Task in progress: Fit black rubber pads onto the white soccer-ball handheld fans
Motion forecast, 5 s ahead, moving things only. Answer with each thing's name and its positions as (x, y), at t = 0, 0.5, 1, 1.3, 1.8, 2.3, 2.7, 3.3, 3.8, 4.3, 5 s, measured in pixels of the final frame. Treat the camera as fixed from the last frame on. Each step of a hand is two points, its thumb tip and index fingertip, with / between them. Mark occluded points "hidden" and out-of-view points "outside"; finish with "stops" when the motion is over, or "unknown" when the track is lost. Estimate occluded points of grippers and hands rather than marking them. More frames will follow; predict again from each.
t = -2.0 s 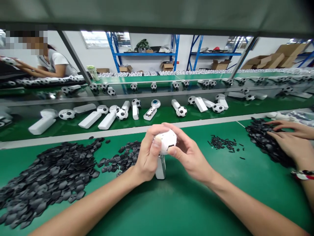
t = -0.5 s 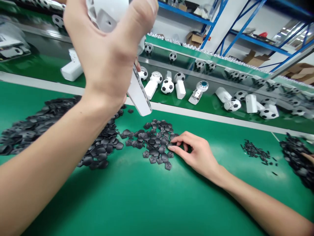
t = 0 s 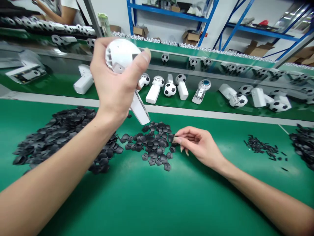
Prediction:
white soccer-ball handheld fan: (129, 75) (140, 94) (153, 110) (161, 121) (166, 124) (164, 125) (162, 123) (161, 127) (163, 130) (130, 87) (129, 89)
black pentagon rubber pad: (175, 140) (156, 102) (167, 89) (162, 94) (156, 103) (158, 106) (160, 106) (162, 107) (164, 108) hidden hidden
left hand: (155, 53)/(129, 50) (157, 71)/(139, 69) (162, 68)/(150, 81) (163, 73)/(156, 86) (162, 78)/(154, 90) (168, 79)/(157, 92) (168, 81)/(158, 89) (175, 82)/(166, 90) (177, 76)/(167, 89) (148, 70)/(132, 65) (147, 74)/(132, 69)
right hand: (173, 139)/(175, 138) (152, 107)/(146, 101) (167, 87)/(160, 94) (161, 93)/(159, 97) (158, 102)/(161, 107) (154, 106)/(163, 111) (153, 108)/(165, 102) (155, 110)/(149, 90) (155, 106)/(151, 84) (177, 136)/(178, 135) (182, 138)/(179, 145)

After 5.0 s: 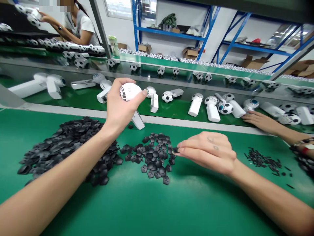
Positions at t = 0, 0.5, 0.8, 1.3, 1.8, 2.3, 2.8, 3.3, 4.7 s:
white soccer-ball handheld fan: (132, 103) (133, 106) (133, 107) (133, 107) (134, 106) (139, 110) (155, 128) (157, 132) hidden
black pentagon rubber pad: (176, 150) (173, 116) (175, 127) (173, 128) (170, 121) (169, 116) (167, 128) (167, 133) hidden
right hand: (181, 151)/(178, 158) (177, 120)/(169, 125) (184, 128)/(175, 136) (183, 130)/(175, 138) (181, 130)/(177, 137) (166, 122)/(165, 118) (165, 139)/(167, 123) (166, 150)/(173, 131) (166, 144)/(166, 143)

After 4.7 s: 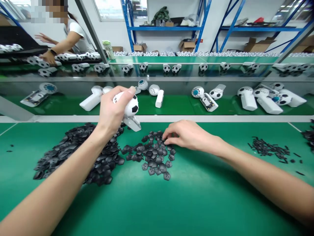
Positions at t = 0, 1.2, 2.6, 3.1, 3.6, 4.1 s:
white soccer-ball handheld fan: hidden (128, 97) (153, 90) (148, 88) (143, 89) (143, 91)
black pentagon rubber pad: hidden (167, 125) (168, 118) hidden hidden hidden
right hand: (166, 141)/(165, 141) (170, 125)/(159, 129) (158, 123)/(166, 122) (165, 115)/(161, 119) (168, 136)/(168, 134) (176, 137)/(173, 145)

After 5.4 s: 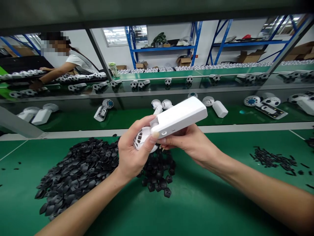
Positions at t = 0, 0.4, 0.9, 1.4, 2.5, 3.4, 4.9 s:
white soccer-ball handheld fan: (168, 125) (168, 123) (167, 123) (171, 125) (171, 127) (169, 126) (148, 113)
left hand: (158, 134)/(159, 120) (157, 135)/(155, 118) (155, 134)/(152, 118) (157, 136)/(154, 118) (157, 138)/(153, 118) (152, 136)/(149, 118) (168, 137)/(158, 126)
right hand: (153, 145)/(158, 129) (154, 143)/(156, 133) (156, 145)/(156, 132) (156, 149)/(157, 131) (160, 156)/(157, 138) (159, 153)/(158, 136) (169, 134)/(168, 133)

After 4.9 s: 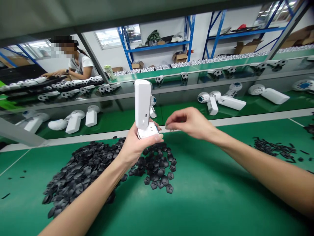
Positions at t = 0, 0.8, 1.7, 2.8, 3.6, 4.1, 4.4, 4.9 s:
white soccer-ball handheld fan: (144, 113) (161, 119) (175, 129) (148, 109) (158, 109) (168, 110) stops
white soccer-ball handheld fan: (153, 107) (153, 107) (153, 107) (153, 107) (183, 102) (152, 111) (120, 120) (128, 126)
black pentagon rubber pad: (166, 127) (158, 138) hidden (151, 137) hidden hidden hidden hidden
black pentagon rubber pad: hidden hidden hidden hidden hidden hidden (172, 155) (164, 153)
left hand: (165, 135)/(155, 125) (148, 137)/(154, 128) (171, 144)/(163, 139) (124, 121)/(158, 128) (154, 98)/(153, 102) unknown
right hand: (167, 131)/(166, 131) (151, 147)/(161, 133) (161, 155)/(165, 142) (157, 120)/(165, 124) (186, 108)/(186, 108) (157, 145)/(155, 129) (173, 159)/(172, 157) (160, 156)/(167, 154)

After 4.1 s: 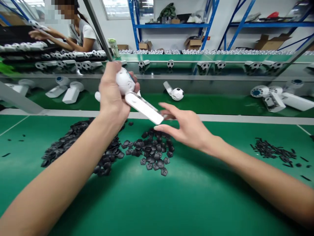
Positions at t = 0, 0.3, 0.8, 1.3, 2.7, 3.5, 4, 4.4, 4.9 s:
white soccer-ball handheld fan: (157, 95) (119, 98) (127, 106) (135, 113) (132, 112) (150, 126) (153, 128) (150, 125) (145, 122)
black pentagon rubber pad: hidden (170, 142) (163, 138) (170, 112) hidden (158, 106) (159, 106) (159, 111) (159, 115)
right hand: (156, 129)/(156, 114) (170, 146)/(170, 144) (159, 140)/(166, 139) (166, 112)/(171, 116) (180, 114)/(180, 117) (154, 107)/(162, 112) (154, 110)/(162, 114) (150, 118)/(164, 117) (149, 133)/(165, 118)

